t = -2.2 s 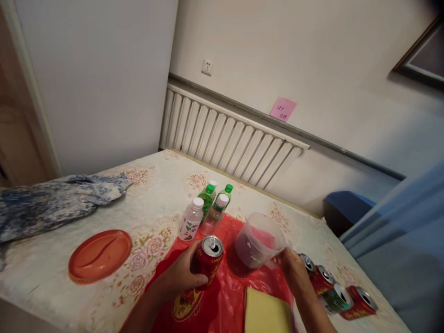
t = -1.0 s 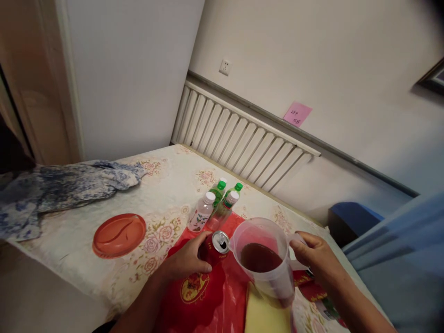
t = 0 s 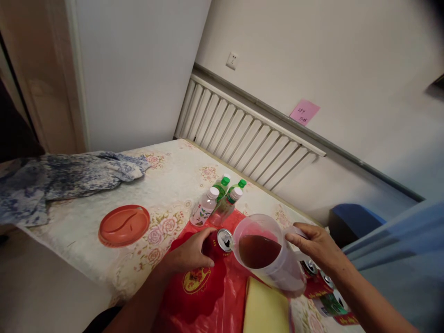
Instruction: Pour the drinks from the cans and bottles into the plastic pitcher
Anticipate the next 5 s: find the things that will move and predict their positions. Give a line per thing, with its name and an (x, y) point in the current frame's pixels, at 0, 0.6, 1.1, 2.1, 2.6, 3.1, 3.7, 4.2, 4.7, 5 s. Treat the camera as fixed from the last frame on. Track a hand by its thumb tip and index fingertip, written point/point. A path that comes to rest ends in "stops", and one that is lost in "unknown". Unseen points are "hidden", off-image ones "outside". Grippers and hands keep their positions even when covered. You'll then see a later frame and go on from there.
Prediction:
clear plastic pitcher: (268, 254) (269, 254) (270, 254) (270, 254) (269, 253) (269, 253) (269, 253) (268, 253) (265, 239) (259, 229)
right hand: (283, 234)/(303, 245) (282, 233)/(301, 244) (282, 234)/(301, 243) (280, 234)/(300, 242) (280, 234)/(299, 242) (279, 235)/(298, 243) (279, 235)/(297, 244) (279, 234)/(298, 244) (297, 219)/(301, 239) (292, 222)/(293, 238)

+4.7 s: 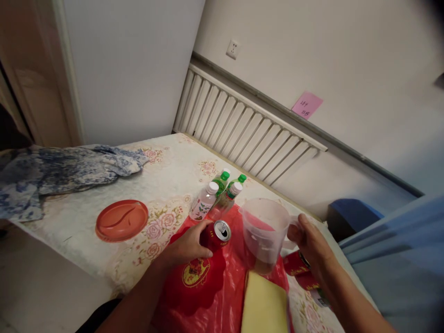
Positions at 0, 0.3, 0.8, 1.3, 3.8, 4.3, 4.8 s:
red drink can: (216, 236) (216, 235) (218, 236) (222, 249) (388, 321) stops
clear plastic pitcher: (264, 234) (258, 224) (260, 228) (259, 223) stops
left hand: (209, 255)/(218, 225) (209, 255)/(218, 225) (211, 258)/(222, 228) (215, 270)/(225, 236) unknown
right hand: (298, 214)/(301, 234) (293, 217)/(293, 233) (299, 238)/(287, 243) (246, 276)/(248, 267) (365, 315)/(370, 313) (363, 319)/(368, 317) (363, 319)/(368, 317)

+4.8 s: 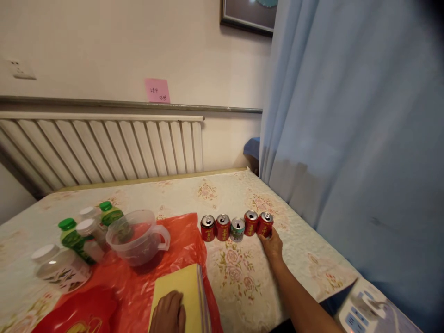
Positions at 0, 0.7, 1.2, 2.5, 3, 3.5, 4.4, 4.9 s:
clear plastic pitcher: (135, 239) (135, 239) (135, 239) (135, 239) (135, 239) (135, 239) (135, 239) (134, 249)
clear bottle with green band: (96, 241) (96, 241) (96, 241) (84, 259) (69, 292) (89, 288) (84, 291) (77, 296)
white bottle cap: (85, 226) (85, 226) (85, 226) (68, 240) outside (50, 288) (151, 332) (151, 332)
left hand: (180, 306)/(183, 297) (174, 319)/(182, 308) (139, 329)/(147, 325) (46, 309)/(52, 301) (55, 320)/(47, 285) outside/(59, 296) outside/(53, 294) outside/(44, 297)
right hand: (260, 233)/(265, 227) (261, 254)/(267, 247) unknown

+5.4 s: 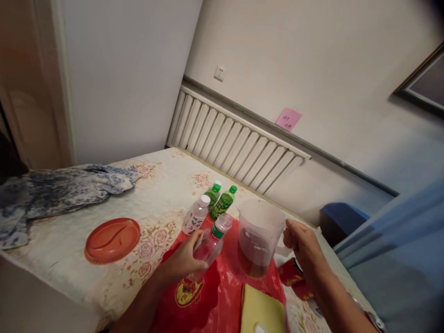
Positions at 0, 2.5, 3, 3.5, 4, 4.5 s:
clear plastic pitcher: (259, 237) (269, 236) (269, 237) (268, 236) (264, 239) (260, 242)
right hand: (287, 219)/(293, 239) (280, 208)/(295, 217) (279, 209)/(294, 218) (278, 209)/(294, 218) (279, 213)/(295, 222) (293, 219)/(300, 237)

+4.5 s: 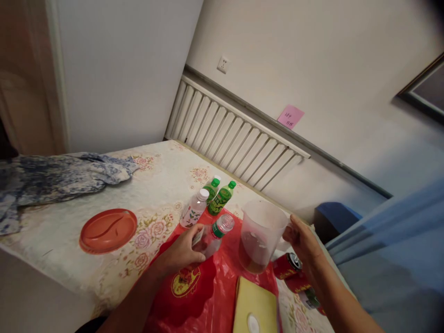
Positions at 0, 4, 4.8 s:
clear plastic pitcher: (260, 236) (252, 229) (252, 229)
clear bottle with green band: (212, 238) (240, 270) outside
white bottle cap: (253, 324) (262, 254) outside
right hand: (291, 215)/(297, 233) (232, 291)/(234, 265) outside

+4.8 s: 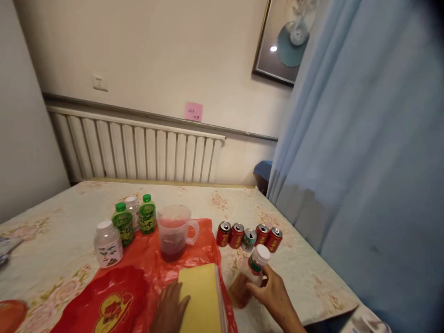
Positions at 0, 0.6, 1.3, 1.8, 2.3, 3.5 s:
clear bottle with green band: (248, 277) (293, 260) (288, 247) (288, 247) (287, 251) (287, 251)
white bottle cap: (262, 253) (304, 244) (296, 231) (296, 232) stops
left hand: (184, 299)/(182, 286) (184, 299)/(182, 288) (184, 298)/(182, 287) (184, 299)/(182, 287) (182, 302)/(182, 291) (179, 308)/(181, 294)
right hand: (251, 284)/(250, 268) (292, 261)/(298, 261) (286, 249)/(291, 243) (282, 263)/(286, 260) (288, 271)/(292, 267) (218, 293)/(214, 292)

